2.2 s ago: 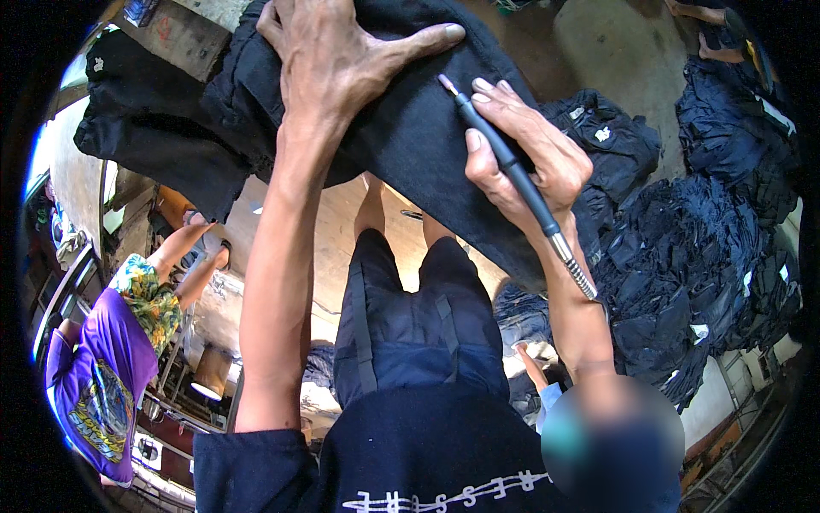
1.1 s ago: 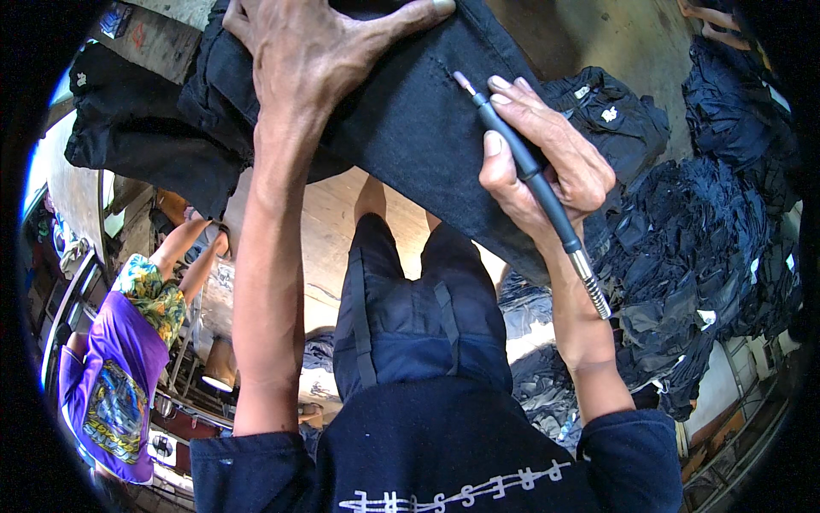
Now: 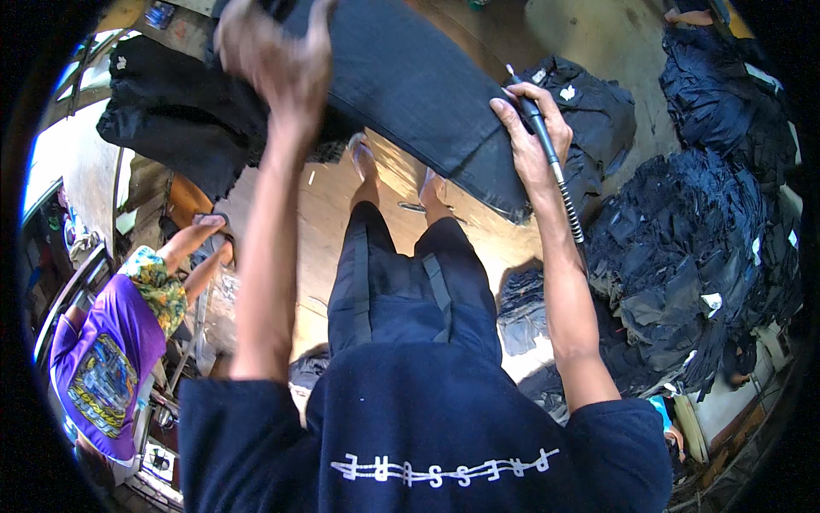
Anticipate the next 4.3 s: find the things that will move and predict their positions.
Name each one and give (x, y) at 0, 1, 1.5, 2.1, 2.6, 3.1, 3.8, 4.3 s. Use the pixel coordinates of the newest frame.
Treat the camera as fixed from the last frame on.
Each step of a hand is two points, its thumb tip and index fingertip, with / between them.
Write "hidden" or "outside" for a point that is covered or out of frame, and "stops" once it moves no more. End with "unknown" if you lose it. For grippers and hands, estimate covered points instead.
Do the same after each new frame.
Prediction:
pen-shaped rotary grinder: (539, 130) (510, 215) (505, 205) (515, 195) (509, 198) (499, 206) (513, 181) (516, 181)
black denim shorts: (378, 71) (392, 109) (395, 111) (399, 107) (397, 111) (395, 111) (382, 97) (390, 99)
left hand: outside (449, 169)/(430, 160) (446, 164)/(427, 146) (445, 166)/(425, 149) (445, 165)/(425, 148) (441, 164)/(421, 146) (427, 162)/(416, 150) (427, 163)/(414, 150)
right hand: (494, 97)/(511, 84) (489, 194)/(484, 175) (486, 183)/(481, 163) (499, 174)/(494, 148) (493, 179)/(486, 152) (477, 187)/(472, 167) (499, 165)/(494, 142) (501, 164)/(495, 138)

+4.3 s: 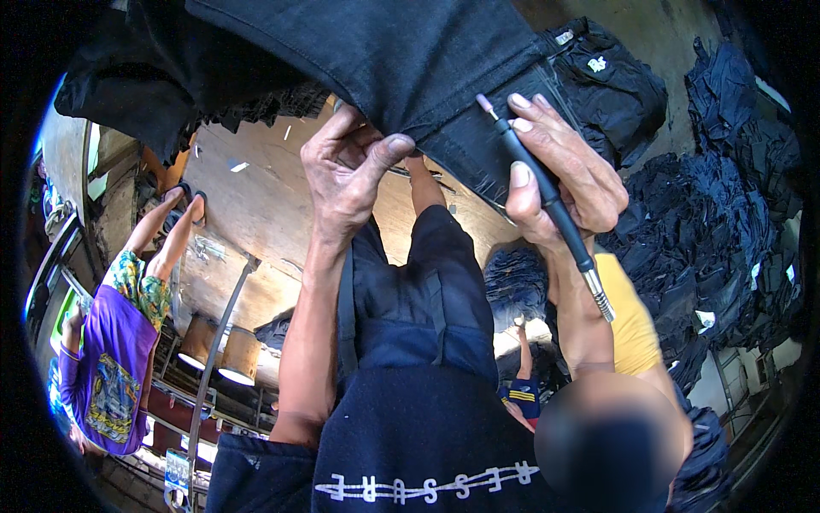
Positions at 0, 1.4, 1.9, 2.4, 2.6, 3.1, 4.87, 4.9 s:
pen-shaped rotary grinder: (547, 190) (573, 168) (578, 194) (579, 212) (576, 216) (566, 219) (590, 283) (598, 286)
black denim shorts: (359, 38) (359, 27) (369, 46) (382, 62) (377, 63) (381, 64) (479, 105) (508, 134)
left hand: (408, 138)/(391, 117) (405, 135)/(386, 117) (423, 153)/(403, 124) (437, 160)/(417, 133) (438, 161)/(417, 130) (438, 161)/(416, 127) (240, 34)/(217, 34) (262, 44)/(238, 40)
right hand: (527, 158)/(523, 116) (555, 128)/(567, 93) (559, 157)/(569, 119) (562, 180)/(566, 139) (559, 183)/(561, 141) (546, 189)/(546, 154) (595, 231)/(611, 233) (604, 245)/(618, 248)

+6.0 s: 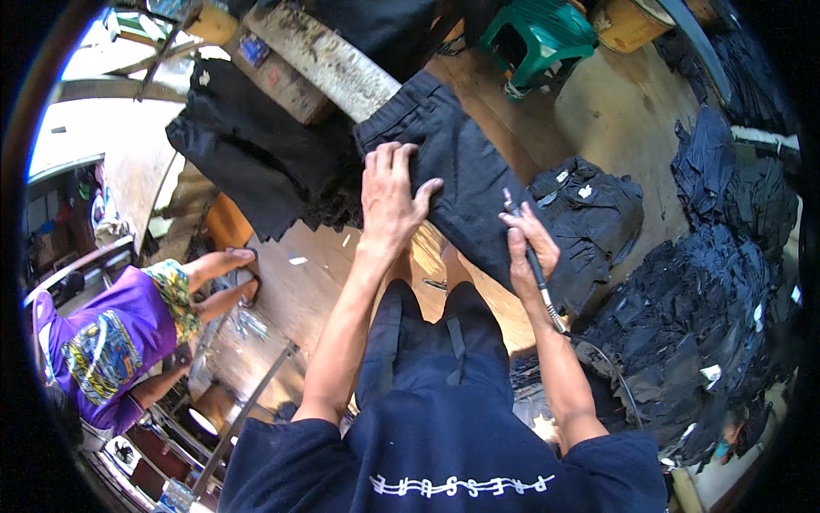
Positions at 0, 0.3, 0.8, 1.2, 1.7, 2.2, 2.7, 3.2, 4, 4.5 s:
pen-shaped rotary grinder: (533, 260) (486, 192) (460, 200) (458, 199) (461, 195) (463, 189) (467, 183) (470, 181) (462, 170) (511, 237)
black denim shorts: (455, 173) (447, 173) (445, 149) (445, 151) (444, 151) (447, 150) (448, 146) (447, 146) (437, 156) (419, 150)
left hand: (436, 170)/(416, 141) (436, 173)/(412, 141) (418, 173)/(388, 137) (418, 173)/(386, 137) (424, 171)/(385, 140) (427, 176)/(382, 139) (425, 178)/(381, 142) (425, 180)/(383, 143) (420, 184)/(408, 145) (355, 123)/(324, 87)
right hand: (507, 226)/(507, 215) (459, 173)/(460, 155) (439, 184)/(437, 167) (438, 184)/(438, 167) (444, 181)/(445, 163) (447, 176)/(449, 159) (448, 171)/(452, 151) (448, 170)/(454, 154) (438, 159)/(449, 144) (491, 215)/(500, 196)

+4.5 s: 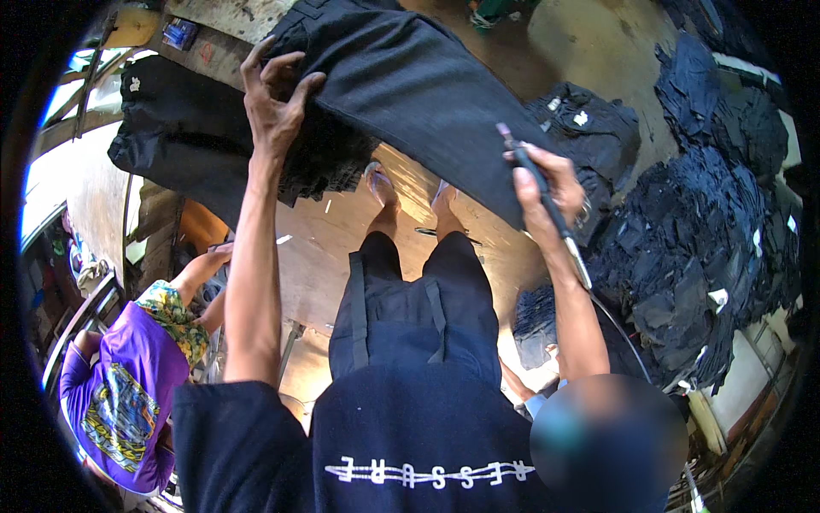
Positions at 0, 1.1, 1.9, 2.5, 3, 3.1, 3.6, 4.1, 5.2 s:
pen-shaped rotary grinder: (542, 187) (581, 256) (577, 258) (586, 254) (598, 239) (595, 242) (584, 253) (586, 250) (601, 239)
black denim shorts: (410, 96) (476, 159) (485, 164) (491, 163) (483, 158) stops
left hand: (324, 78)/(278, 44) (526, 226)/(484, 177) (529, 223)/(488, 174) (536, 222)/(492, 173) (527, 222)/(504, 237) (525, 221)/(499, 235) stops
right hand: (516, 164)/(524, 141) (560, 237)/(565, 230) (559, 240)/(562, 232) (571, 237)/(572, 222) (584, 222)/(588, 208) (580, 225)/(584, 212) (566, 237)/(570, 225) (570, 234)/(574, 222) (589, 224)/(593, 208)

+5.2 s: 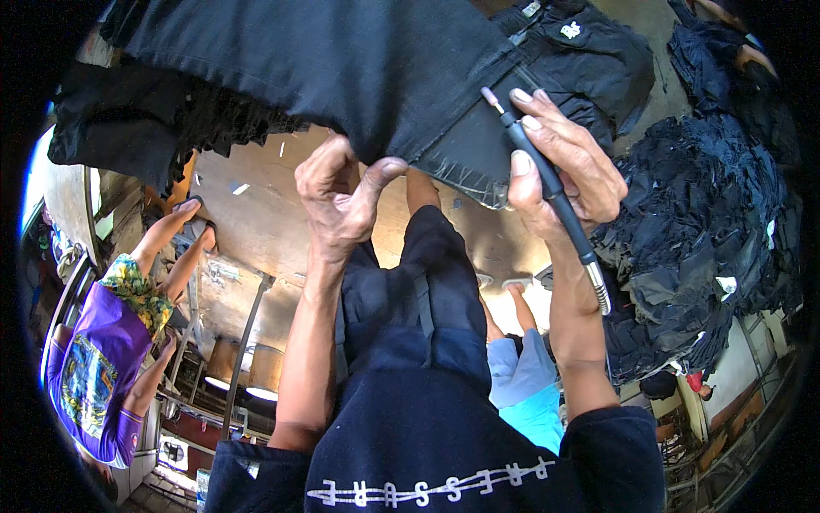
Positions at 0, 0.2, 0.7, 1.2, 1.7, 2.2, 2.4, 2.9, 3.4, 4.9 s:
pen-shaped rotary grinder: (548, 180) (552, 178) (558, 170) (547, 172) (538, 182) (531, 192) (528, 197) (522, 203) (540, 181) (593, 203)
black denim shorts: (314, 54) (321, 46) (317, 39) (311, 52) (313, 61) (318, 64) (319, 64) (332, 62) (325, 55) (304, 52)
left hand: (403, 157)/(357, 177) (404, 158)/(357, 180) (402, 159)/(368, 170) (401, 156)/(352, 176) (400, 159)/(348, 180) (398, 159)/(361, 175) (398, 158)/(366, 169) (401, 157)/(374, 163) (402, 157)/(369, 166) outside
right hand: (522, 149)/(525, 116) (526, 145)/(531, 110) (530, 130)/(542, 101) (521, 136)/(529, 109) (511, 150)/(517, 116) (506, 169)/(507, 134) (500, 173)/(501, 141) (495, 179)/(495, 145) (512, 152)/(521, 117) (566, 149)/(595, 143)

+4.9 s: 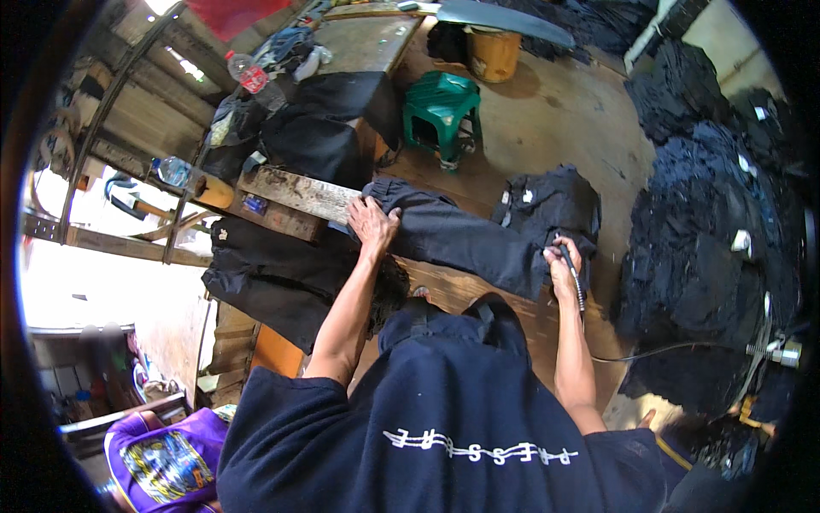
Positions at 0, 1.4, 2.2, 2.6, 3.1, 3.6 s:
pen-shaped rotary grinder: (570, 267) (558, 306) (517, 345) (549, 343) (595, 297) (607, 277)
black denim shorts: (455, 237) (307, 316) (260, 286) (277, 260) stops
left hand: (396, 212)/(367, 200) (389, 330)/(378, 323) (303, 260)/(277, 256) (420, 276)/(421, 265) (519, 211)/(500, 212) (532, 218)/(523, 224)
right hand: (545, 253)/(554, 242) (538, 282)/(548, 280) (497, 319)/(507, 314) (546, 312)/(547, 311) (589, 278)/(588, 279) (603, 257)/(601, 259)

